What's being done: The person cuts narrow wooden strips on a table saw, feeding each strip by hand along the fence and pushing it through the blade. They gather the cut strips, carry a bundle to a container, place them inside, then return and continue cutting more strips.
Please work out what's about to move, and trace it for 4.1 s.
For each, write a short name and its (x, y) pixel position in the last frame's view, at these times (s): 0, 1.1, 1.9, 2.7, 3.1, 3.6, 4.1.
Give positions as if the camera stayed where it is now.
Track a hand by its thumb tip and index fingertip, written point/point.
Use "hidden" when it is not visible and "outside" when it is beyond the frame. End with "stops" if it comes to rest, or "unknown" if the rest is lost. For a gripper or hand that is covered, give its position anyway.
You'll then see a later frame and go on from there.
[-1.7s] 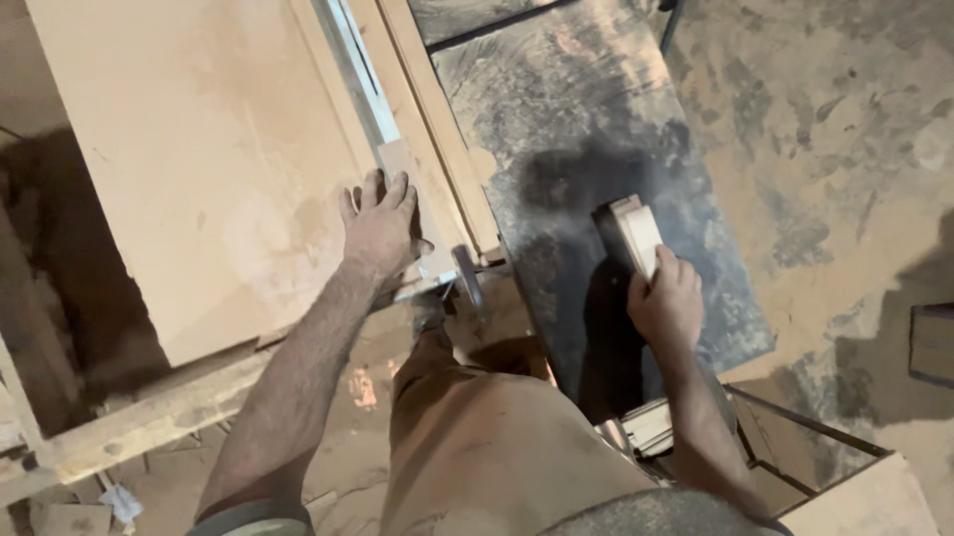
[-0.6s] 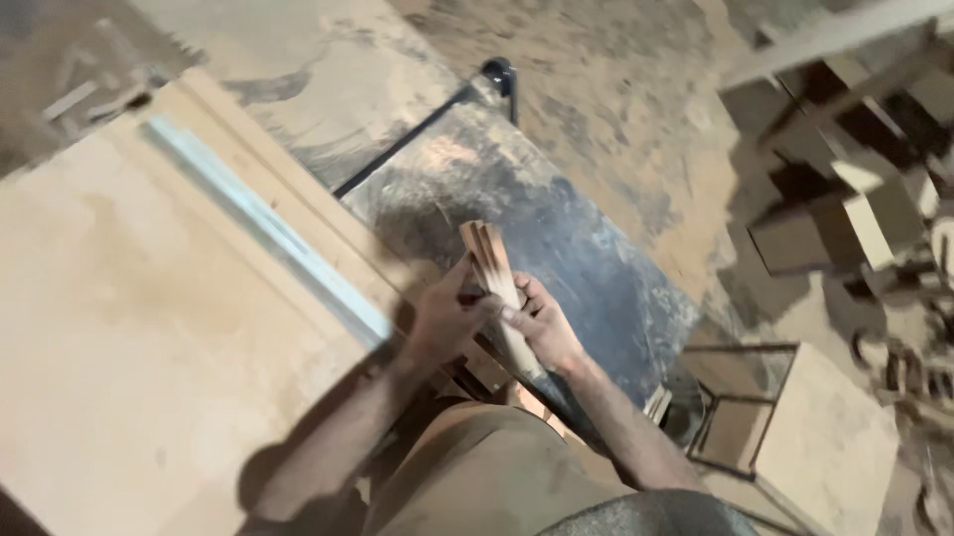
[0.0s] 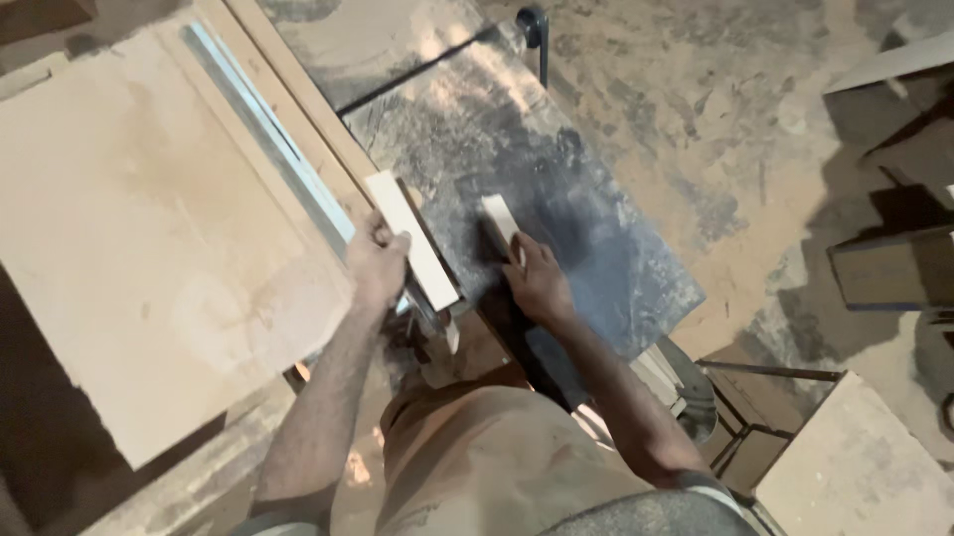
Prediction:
short pale wooden strip: (411, 240) (354, 250) (206, 53) (203, 53) (203, 53) (203, 53) hidden
short pale wooden strip: hidden hidden hidden (344, 271) (363, 256) (302, 189) (206, 62)
short pale wooden strip: (511, 246) (528, 289) (533, 283) (508, 249) (521, 258) (528, 275) (544, 266)
left hand: (400, 240)/(385, 218) (379, 292)/(351, 255) (240, 88)/(217, 54) (358, 273)/(358, 265) (376, 266)/(347, 243) (324, 204)/(299, 180) (214, 54)/(201, 39)
right hand: (510, 269)/(520, 238) (549, 322)/(561, 291) (549, 318)/(565, 287) (518, 289)/(529, 272) (538, 288)/(551, 262) (547, 304)/(558, 276) (552, 301)/(569, 277)

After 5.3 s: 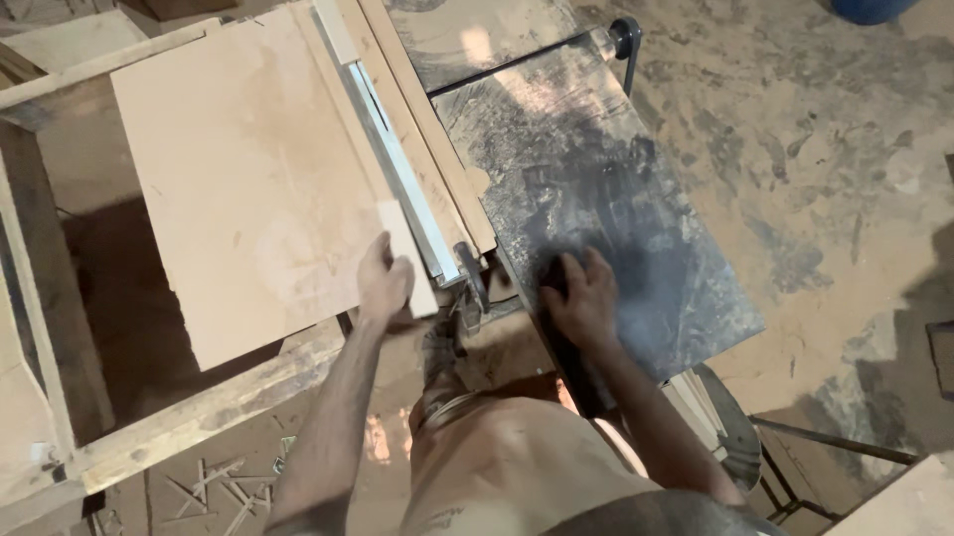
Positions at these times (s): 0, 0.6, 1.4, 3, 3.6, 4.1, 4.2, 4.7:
short pale wooden strip: (407, 259) (412, 206) hidden hidden hidden hidden hidden hidden
bundle of wooden strips: hidden hidden hidden (645, 450) (645, 450) (645, 450) (645, 450) (652, 473)
left hand: (399, 258)/(385, 231) (413, 202)/(401, 181) unknown
right hand: (549, 289)/(564, 256) (569, 309)/(584, 278) (548, 307)/(571, 285) (494, 405)/(497, 409) (674, 469)/(687, 471) (698, 451)/(703, 468) (697, 444)/(689, 462) (700, 449)/(685, 454)

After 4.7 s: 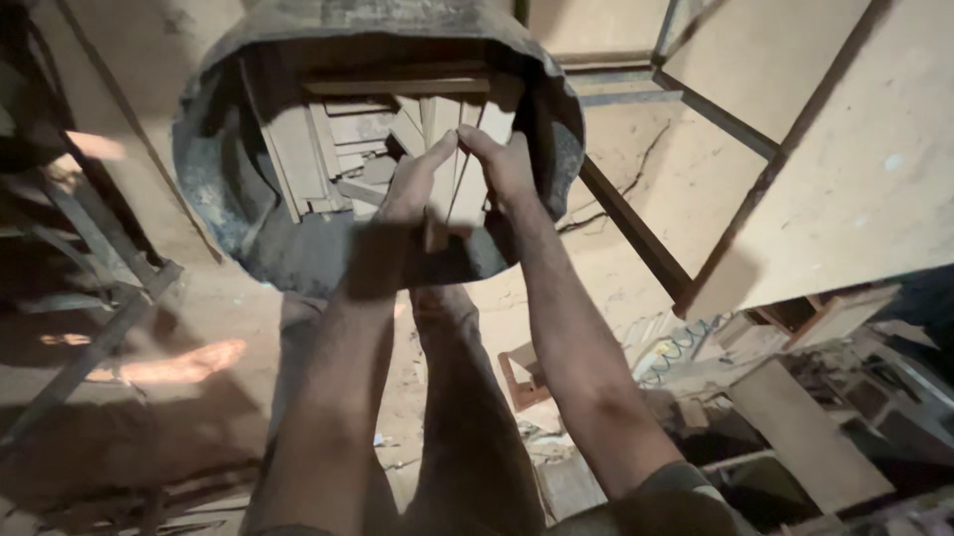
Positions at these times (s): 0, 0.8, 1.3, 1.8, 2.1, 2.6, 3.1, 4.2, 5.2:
bundle of wooden strips: (455, 161) (401, 216) (391, 181) (388, 160) (388, 149) (385, 148) (381, 147) (488, 309) outside
left hand: (463, 119)/(476, 135) (423, 259)/(413, 228) (395, 174)/(389, 162) (396, 162)/(387, 153) (407, 160)/(402, 149) (417, 155)/(411, 121) (404, 160)/(387, 128) (506, 344)/(505, 305) outside
right hand: (444, 102)/(448, 109) (406, 268)/(384, 191) (358, 89)/(374, 25) (378, 114)/(395, 87) (395, 119)/(385, 73) (401, 166)/(365, 57) (437, 207)/(376, 95) (508, 454)/(450, 295) outside

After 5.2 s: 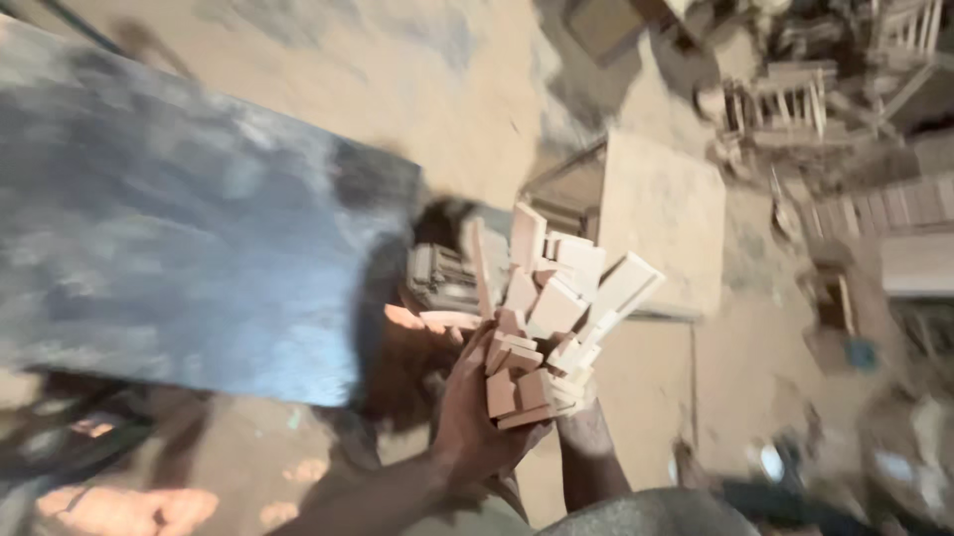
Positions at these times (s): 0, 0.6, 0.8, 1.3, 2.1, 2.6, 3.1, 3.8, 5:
bundle of wooden strips: (549, 320) (338, 293) (334, 286) (267, 182) (307, 295) (294, 322) (288, 332) (272, 340) (302, 340)
left hand: (539, 407)/(495, 326) (322, 308)/(332, 283) (318, 305)/(326, 275) (296, 290)/(197, 176) (308, 355)/(269, 245) (292, 373)/(288, 272) (276, 397)/(269, 289) (244, 408)/(262, 307) (274, 390)/(248, 287)
right hand: (528, 344)/(502, 321) (375, 292)/(354, 252) (371, 273)/(356, 258) (325, 255)/(281, 154) (348, 330)/(296, 240) (351, 331)/(310, 279) (360, 330)/(307, 274) (364, 318)/(308, 272) (370, 340)/(298, 299)

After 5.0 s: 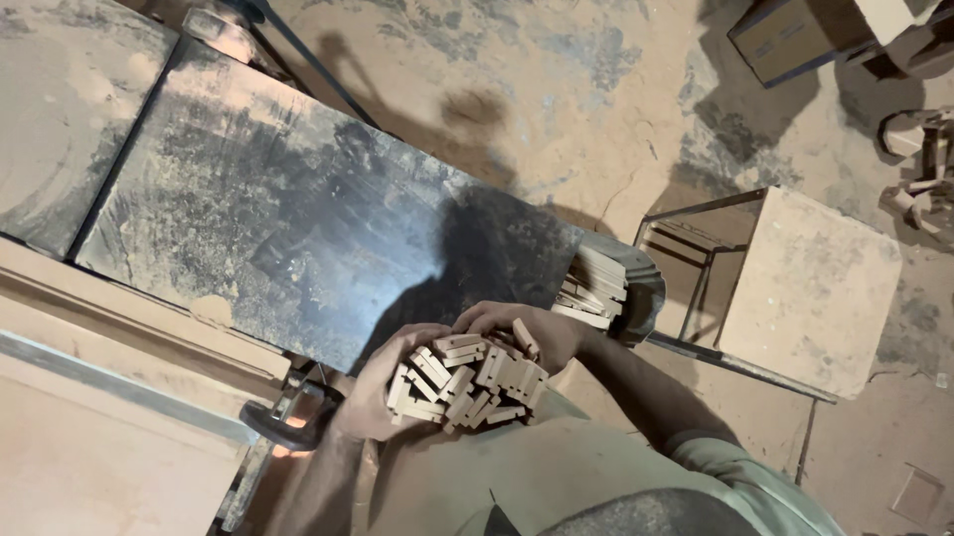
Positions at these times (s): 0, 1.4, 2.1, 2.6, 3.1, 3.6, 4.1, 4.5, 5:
bundle of wooden strips: (467, 381) (419, 293) (421, 289) (427, 287) (435, 279) (437, 281) (437, 282) (440, 282) (435, 290)
left hand: (444, 420)/(437, 335) (400, 288)/(385, 268) (422, 306)/(374, 278) (398, 288)/(340, 273) (409, 309)/(350, 285) (401, 316)/(344, 292) (398, 319)/(344, 293) (396, 324)/(349, 298) (403, 321)/(349, 295)
right hand: (516, 389)/(465, 344) (435, 288)/(423, 223) (413, 262)/(407, 228) (439, 238)/(453, 203) (512, 215)/(514, 205) (514, 285)/(529, 243) (540, 223)/(531, 230) (521, 189)/(531, 187) (501, 268)/(515, 210)

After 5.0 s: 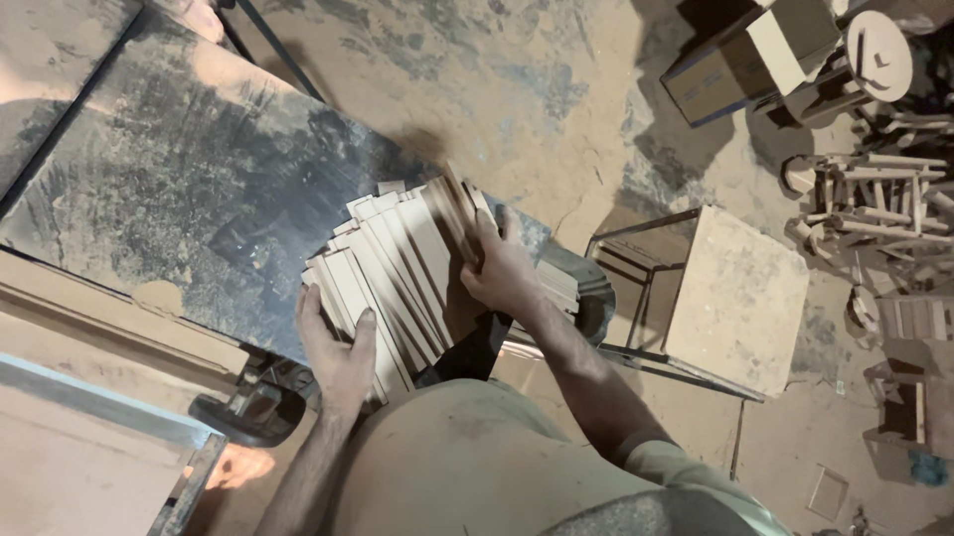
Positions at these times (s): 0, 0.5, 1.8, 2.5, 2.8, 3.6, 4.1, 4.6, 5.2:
grooved pale wooden strip: hidden hidden hidden hidden hidden (367, 305) (358, 314) (367, 310) (320, 322)
left hand: (368, 317)/(311, 289) (395, 308)/(323, 274) (436, 294)/(349, 238) (408, 285)/(352, 244) (414, 284)/(362, 246) (381, 300)/(368, 293) (362, 315)/(358, 304) (373, 309)/(359, 296) (307, 329)/(298, 317)
right hand: (469, 266)/(483, 210) (444, 297)/(459, 224) (459, 280)/(457, 203) (434, 273)/(447, 197) (437, 270)/(439, 198) (391, 313)/(421, 203) (437, 244)/(473, 183) (417, 293)/(445, 200) (406, 307)/(431, 207)

